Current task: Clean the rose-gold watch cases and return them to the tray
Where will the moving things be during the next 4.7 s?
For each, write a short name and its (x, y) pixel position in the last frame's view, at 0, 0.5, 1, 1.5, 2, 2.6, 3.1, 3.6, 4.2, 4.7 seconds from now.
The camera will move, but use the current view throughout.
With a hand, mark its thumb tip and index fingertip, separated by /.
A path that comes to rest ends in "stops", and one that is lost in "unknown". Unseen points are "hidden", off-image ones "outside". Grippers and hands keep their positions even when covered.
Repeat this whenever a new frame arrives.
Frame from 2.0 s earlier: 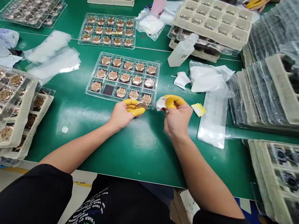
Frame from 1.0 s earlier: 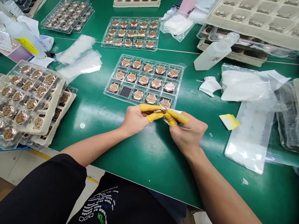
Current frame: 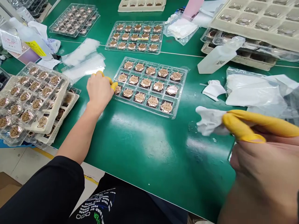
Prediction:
white cleaning cloth: (210, 121) (187, 122) (170, 121) (177, 118) (177, 118) (173, 120) (169, 116) (169, 116) (167, 127) (180, 119)
rose-gold watch case: (117, 90) (134, 80) (158, 121) (165, 116) (159, 108) (160, 118) (156, 120) (158, 118) (160, 118) (158, 112)
left hand: (117, 86)/(116, 84) (137, 90)/(137, 86) (161, 126)/(165, 123) (164, 121)/(164, 117) (165, 116)/(156, 109) (158, 119)/(164, 116) (159, 123)/(162, 121) (161, 123)/(164, 115) (161, 122)/(163, 117) (164, 117)/(157, 110)
right hand: (213, 117)/(223, 111) (199, 125)/(193, 118) (174, 126)/(163, 118) (181, 126)/(169, 116) (179, 119)/(178, 118) (182, 124)/(172, 122) (172, 123)/(160, 116) (173, 121)/(164, 114) (170, 119)/(168, 123) (182, 120)/(181, 119)

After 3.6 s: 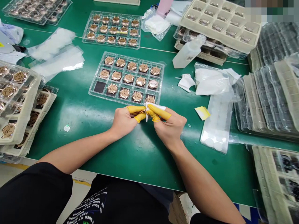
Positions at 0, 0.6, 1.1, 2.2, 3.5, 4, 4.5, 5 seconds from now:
white cleaning cloth: (152, 109) (152, 120) (162, 111) (155, 112) hidden (169, 109) (170, 105) (167, 111)
rose-gold watch case: (143, 112) (144, 112) (142, 106) (144, 107) (100, 87) stops
rose-gold watch case: (153, 84) (153, 84) (153, 84) (153, 84) (153, 84) (154, 87) (154, 90) (153, 113)
left hand: (145, 116)/(147, 109) (146, 116)/(147, 111) (148, 111)/(141, 105) (150, 113)/(145, 108) (104, 82)/(94, 65) (153, 82)/(155, 81) (149, 90)/(151, 86) (156, 119)/(156, 112)
right hand: (156, 114)/(147, 107) (153, 112)/(152, 116) (164, 112)/(162, 110) (154, 111)/(155, 106) unknown

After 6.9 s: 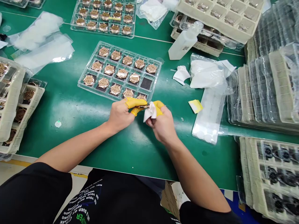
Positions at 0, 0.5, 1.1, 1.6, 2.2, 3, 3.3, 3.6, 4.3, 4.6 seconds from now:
white cleaning cloth: (150, 111) (154, 104) (148, 111) (156, 100) (150, 111) (159, 97) (159, 101) (140, 110) (180, 92) (175, 107)
rose-gold watch case: (143, 106) (142, 107) (142, 103) (142, 102) (144, 104) (146, 105) (143, 104) (137, 91) (147, 82) (147, 82)
left hand: (139, 107)/(147, 104) (148, 111)/(146, 105) (148, 107)/(144, 102) (150, 108)/(145, 101) (140, 105)/(144, 100) (153, 112)/(150, 105) (151, 112)/(147, 103) (142, 97)/(136, 88) (144, 80)/(139, 71) (137, 82)/(135, 75)
right hand: (149, 108)/(151, 114) (156, 108)/(148, 104) (149, 103)/(148, 108) (157, 106)/(150, 102) (148, 104)/(148, 112) (160, 96)/(156, 98) (155, 107)/(147, 102) (141, 112)/(136, 111) (184, 94)/(187, 87) (179, 102)/(175, 96)

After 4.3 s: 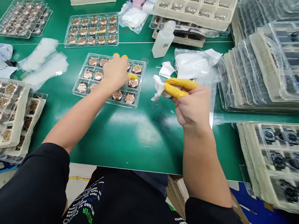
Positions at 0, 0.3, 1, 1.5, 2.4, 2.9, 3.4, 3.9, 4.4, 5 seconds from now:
white cleaning cloth: (159, 88) (161, 102) (144, 98) (137, 101) (134, 103) (139, 101) (148, 94) (134, 103) (135, 107) (134, 101)
rose-gold watch case: (122, 79) (123, 79) (131, 105) (131, 107) (127, 98) (131, 105) (128, 100) (128, 106) (127, 102) (129, 106)
left hand: (132, 82)/(126, 74) (126, 84)/(123, 78) (134, 109)/(135, 105) (133, 110)/(134, 108) (133, 104)/(130, 98) (131, 108)/(134, 103) (133, 105)/(130, 98) (134, 109)/(134, 105) (134, 106)/(129, 101) (135, 109)/(134, 102)
right hand: (162, 89)/(165, 82) (163, 97)/(159, 91) (142, 104)/(134, 102) (139, 105)/(130, 104) (137, 101)/(136, 96) (143, 105)/(136, 104) (149, 99)/(150, 91) (136, 105)/(130, 103) (136, 102)/(136, 103) (137, 104)/(132, 103)

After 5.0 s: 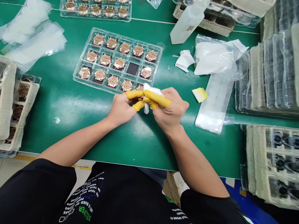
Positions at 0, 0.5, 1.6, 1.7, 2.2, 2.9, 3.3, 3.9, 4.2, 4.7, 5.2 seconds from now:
white cleaning cloth: (149, 93) (149, 103) (146, 98) (145, 102) (176, 83) (173, 88) (147, 96) (148, 100) (149, 101) (150, 95) (155, 94)
rose-gold watch case: (142, 99) (143, 94) (140, 90) (141, 90) (131, 68) stops
rose-gold watch case: (119, 63) (119, 63) (119, 63) (119, 63) (121, 61) (123, 58) (137, 103) (140, 98) (134, 90) (141, 99) (138, 93)
left hand: (148, 103)/(148, 95) (142, 99)/(146, 91) (147, 97)/(141, 86) (146, 96)/(139, 83) (133, 70)/(131, 62) (131, 70)/(126, 63) (144, 106)/(143, 102) (143, 102)/(144, 95) (142, 95)/(138, 89) (139, 104)/(142, 97) (146, 98)/(140, 91)
right hand: (152, 98)/(146, 95) (153, 89)/(150, 101) (149, 93)/(146, 92) (149, 94)/(146, 97) (182, 79)/(184, 74) (178, 86)/(182, 79) (149, 101)/(142, 98) (151, 99)/(147, 99) (153, 95)/(152, 96) (153, 100)/(144, 100) (161, 95)/(159, 90)

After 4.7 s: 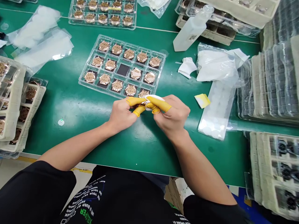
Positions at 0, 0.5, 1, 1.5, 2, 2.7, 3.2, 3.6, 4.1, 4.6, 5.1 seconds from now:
white cleaning cloth: (153, 100) (159, 99) (150, 98) (148, 102) (154, 112) (150, 109) (152, 105) (160, 101) (151, 100) (178, 89) (175, 104)
rose-gold watch case: (144, 103) (142, 98) (142, 103) (141, 103) (137, 96) (147, 102) (146, 102) (141, 94) (144, 101) (122, 69) (120, 70)
left hand: (142, 108)/(145, 101) (150, 103)/(143, 96) (148, 108)/(145, 101) (146, 106)/(143, 100) (145, 102)/(141, 93) (152, 112)/(150, 101) (145, 109)/(148, 100) (144, 100)/(141, 93) (152, 107)/(144, 100) (128, 70)/(123, 65) (119, 60)/(104, 55)
right hand: (157, 105)/(147, 105) (165, 101)/(163, 96) (152, 105)/(145, 101) (156, 105)/(148, 102) (153, 103)/(154, 108) (155, 103)/(151, 103) (152, 103)/(153, 108) (164, 96)/(163, 100) (152, 104)/(147, 106) (180, 89)/(179, 88) (178, 94)/(179, 89)

